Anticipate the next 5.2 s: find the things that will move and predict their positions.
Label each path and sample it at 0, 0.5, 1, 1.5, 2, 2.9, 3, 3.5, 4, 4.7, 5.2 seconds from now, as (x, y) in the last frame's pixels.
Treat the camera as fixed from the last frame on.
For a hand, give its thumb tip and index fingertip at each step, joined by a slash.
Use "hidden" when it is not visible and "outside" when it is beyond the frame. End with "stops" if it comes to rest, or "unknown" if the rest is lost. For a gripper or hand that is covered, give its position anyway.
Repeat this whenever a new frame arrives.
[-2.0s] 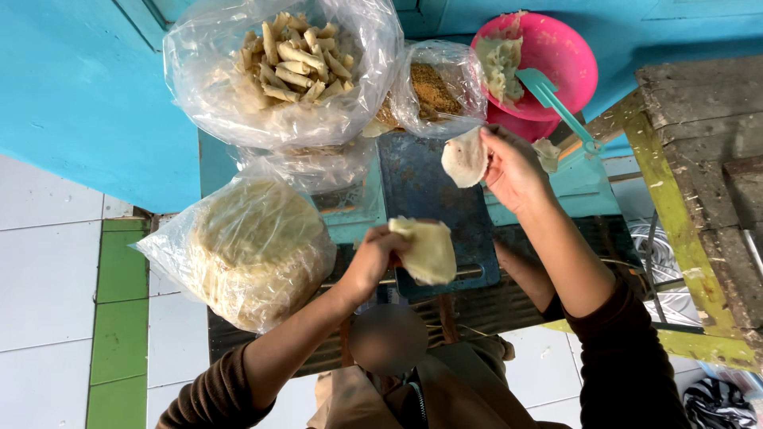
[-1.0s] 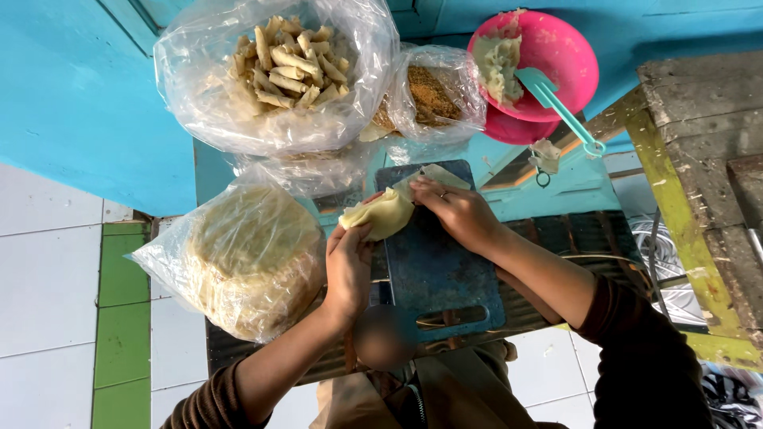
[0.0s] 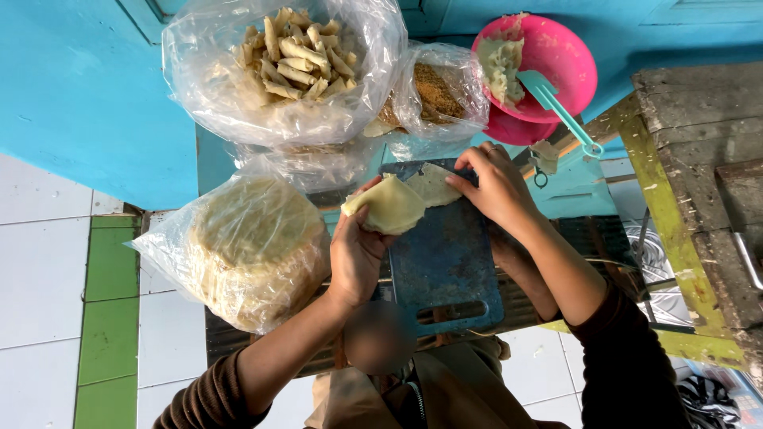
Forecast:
stack of pale pastry wrappers: (386, 205) (404, 207) (419, 217) (381, 198) (378, 192) (414, 204) (414, 208) (423, 224) (382, 200) (383, 197) (416, 212)
thin pale pastry wrapper: hidden hidden (448, 185) (433, 174) (432, 173) (449, 178) (449, 178) hidden hidden hidden hidden
left hand: (361, 206)/(380, 180) (380, 203)/(400, 182) (410, 231)/(411, 191) (379, 212)/(372, 177) (376, 207)/(370, 169) (409, 219)/(405, 185) (423, 225)/(408, 185) (409, 230)/(421, 200) (375, 213)/(369, 180) (372, 209)/(372, 175) (378, 218)/(407, 188)
right hand: (451, 175)/(461, 164) (424, 227)/(424, 218) (470, 161)/(462, 162) (445, 191)/(434, 179) (442, 194)/(430, 182) (436, 223)/(436, 214) (443, 215)/(441, 207) (463, 170)/(454, 169) (460, 198)/(438, 183) (453, 212)/(433, 190) (428, 236)/(429, 223)

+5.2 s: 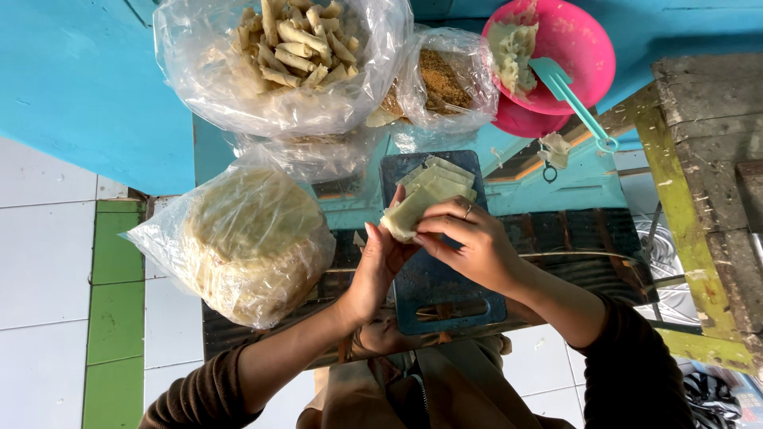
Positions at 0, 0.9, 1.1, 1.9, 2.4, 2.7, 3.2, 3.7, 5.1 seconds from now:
stack of pale pastry wrappers: (407, 214) (411, 216) (411, 213) (406, 211) (421, 235) (410, 240) (396, 241) (363, 223) (388, 242)
thin pale pastry wrapper: hidden hidden hidden hidden (450, 203) (464, 191) (440, 196) (425, 215) (415, 231)
left hand: (365, 222)/(399, 188) (415, 248)/(413, 195) (408, 245)/(406, 192) (399, 231)/(395, 187) (405, 240)/(414, 205) (391, 244)/(414, 213) (377, 247)/(397, 213) (350, 237)/(359, 195) (367, 250)/(396, 214)
right hand: (419, 240)/(420, 227) (428, 235)/(428, 229) (427, 236)/(429, 225) (428, 238)/(426, 228) (469, 176)/(461, 177) (478, 162)/(472, 163) (454, 157)/(455, 155) (439, 242)/(429, 238) (387, 274)/(398, 255)

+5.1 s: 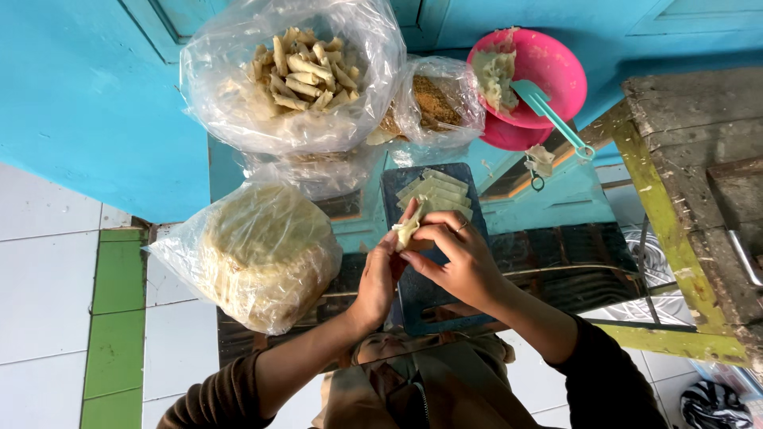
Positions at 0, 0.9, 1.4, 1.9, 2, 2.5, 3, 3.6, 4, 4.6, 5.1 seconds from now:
stack of pale pastry wrappers: (408, 226) (389, 243) (363, 222) (365, 217) (366, 218) (375, 210) (381, 209) (409, 207) (416, 204) (422, 207) (422, 205)
thin pale pastry wrapper: hidden (479, 211) (431, 230) (422, 232) (425, 231) (428, 222) (439, 217) (448, 201) hidden hidden hidden
left hand: (389, 234)/(412, 205) (348, 228)/(389, 216) (341, 217)/(355, 198) (345, 212)/(359, 196) (347, 212)/(362, 196) (356, 202)/(371, 189) (361, 202)/(376, 190) (383, 204)/(409, 191) (399, 209)/(419, 194) (416, 224)/(421, 200) (419, 234)/(416, 195)
right hand: (409, 253)/(418, 234) (497, 196)/(492, 195) (423, 254)/(412, 234) (429, 227)/(435, 214) (438, 219)/(447, 208) (442, 219)/(448, 207) (452, 204)/(453, 183) (432, 219)/(437, 203) (430, 226)/(428, 214) (433, 228)/(434, 217) (432, 226)/(436, 214)

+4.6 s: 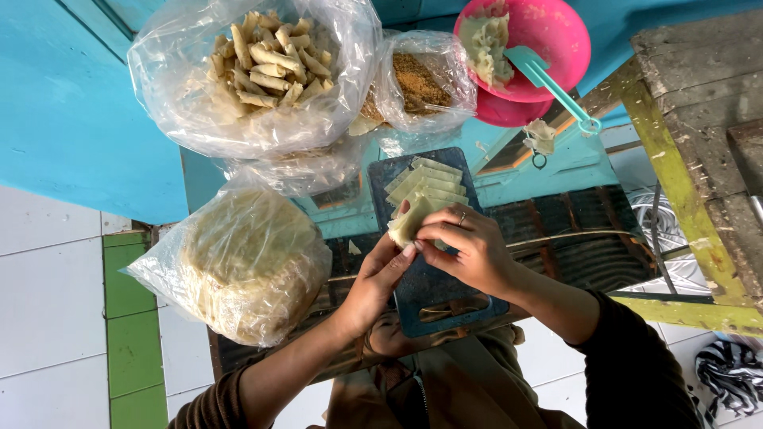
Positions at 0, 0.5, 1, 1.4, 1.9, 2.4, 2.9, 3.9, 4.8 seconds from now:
stack of pale pastry wrappers: (408, 223) (408, 221) (399, 223) (396, 237) (358, 229) (353, 231) (383, 242) (391, 263) (347, 241)
thin pale pastry wrapper: hidden hidden (434, 211) (469, 204) (428, 242) (426, 251) (429, 252) hidden hidden
thin pale pastry wrapper: hidden hidden hidden hidden hidden hidden hidden (453, 238) (413, 263)
left hand: (402, 244)/(408, 210) (408, 251)/(402, 206) (381, 240)/(391, 208) (360, 250)/(377, 214) (331, 246)/(340, 206) (328, 246)/(337, 207) (364, 261)/(365, 218) (377, 263)/(388, 247) (341, 247)/(346, 223)
right hand: (421, 246)/(421, 235) (419, 247)/(422, 233) (459, 197)/(448, 196) (501, 175)/(486, 175) (456, 245)/(442, 224) (426, 272)/(413, 251) (404, 283)/(402, 266) (486, 208)/(474, 203) (417, 285)/(399, 279)

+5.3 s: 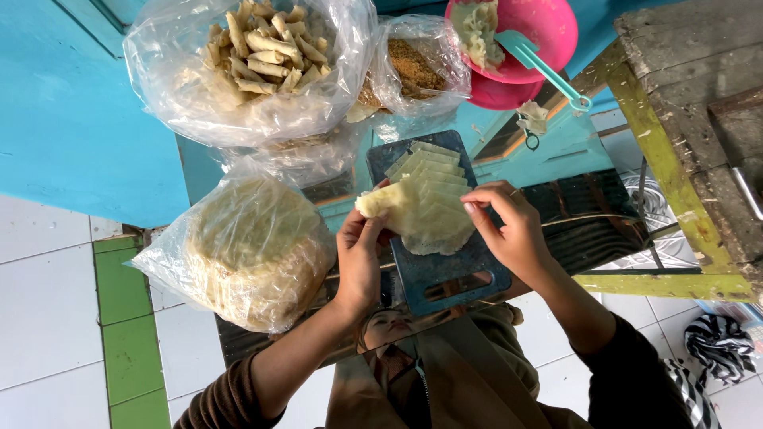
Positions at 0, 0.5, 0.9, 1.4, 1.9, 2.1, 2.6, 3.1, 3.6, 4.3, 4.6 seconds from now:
stack of pale pastry wrappers: (391, 206) (415, 212) (416, 214) (406, 216) (380, 198) (381, 196) (387, 203) stops
thin pale pastry wrapper: (438, 229) (450, 200) (450, 200) (450, 200) (446, 209) (444, 213) (440, 220) (442, 216) (440, 217) (450, 214) (450, 214)
thin pale pastry wrapper: hidden hidden hidden (496, 198) (446, 221) (441, 225) (429, 269) (429, 269) (429, 269) (424, 272) (416, 282)
left hand: (379, 211)/(387, 186) (397, 228)/(420, 208) (400, 227)/(425, 211) (363, 216)/(395, 198) (339, 206)/(373, 182) (343, 203)/(375, 180) (350, 202)/(381, 184) stops
right hand: (463, 211)/(463, 202) (419, 239)/(428, 221) (436, 226)/(438, 217) (525, 187)/(520, 181) (449, 238)/(444, 221) (442, 248)/(434, 231) (464, 219)/(479, 208) (470, 211)/(472, 202) (466, 212)/(471, 199) (436, 265)/(439, 249) (428, 274)/(431, 265)

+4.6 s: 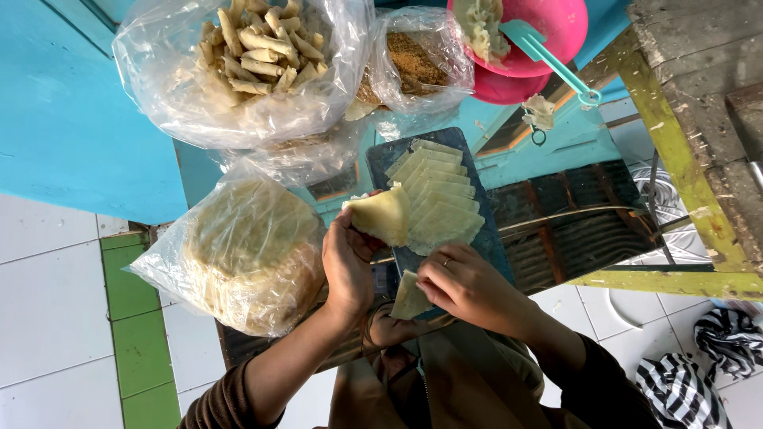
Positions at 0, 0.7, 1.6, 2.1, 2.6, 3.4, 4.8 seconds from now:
stack of pale pastry wrappers: (380, 214) (386, 214) (419, 219) (423, 227) (427, 225) (421, 217) (419, 222)
thin pale pastry wrapper: (410, 297) (438, 239) (454, 217) hidden hidden hidden hidden
left hand: (344, 213)/(374, 194) (350, 210)/(381, 193) (395, 229)/(419, 207) (420, 239)/(431, 228) (423, 241)/(432, 221) (416, 252)/(409, 204) (415, 254)/(399, 190)
right hand: (424, 288)/(426, 279) (458, 225)/(460, 206) (424, 244)/(428, 231) (445, 236)/(440, 230) (446, 234)/(442, 230) (425, 239)/(431, 230) (436, 242)/(434, 236)

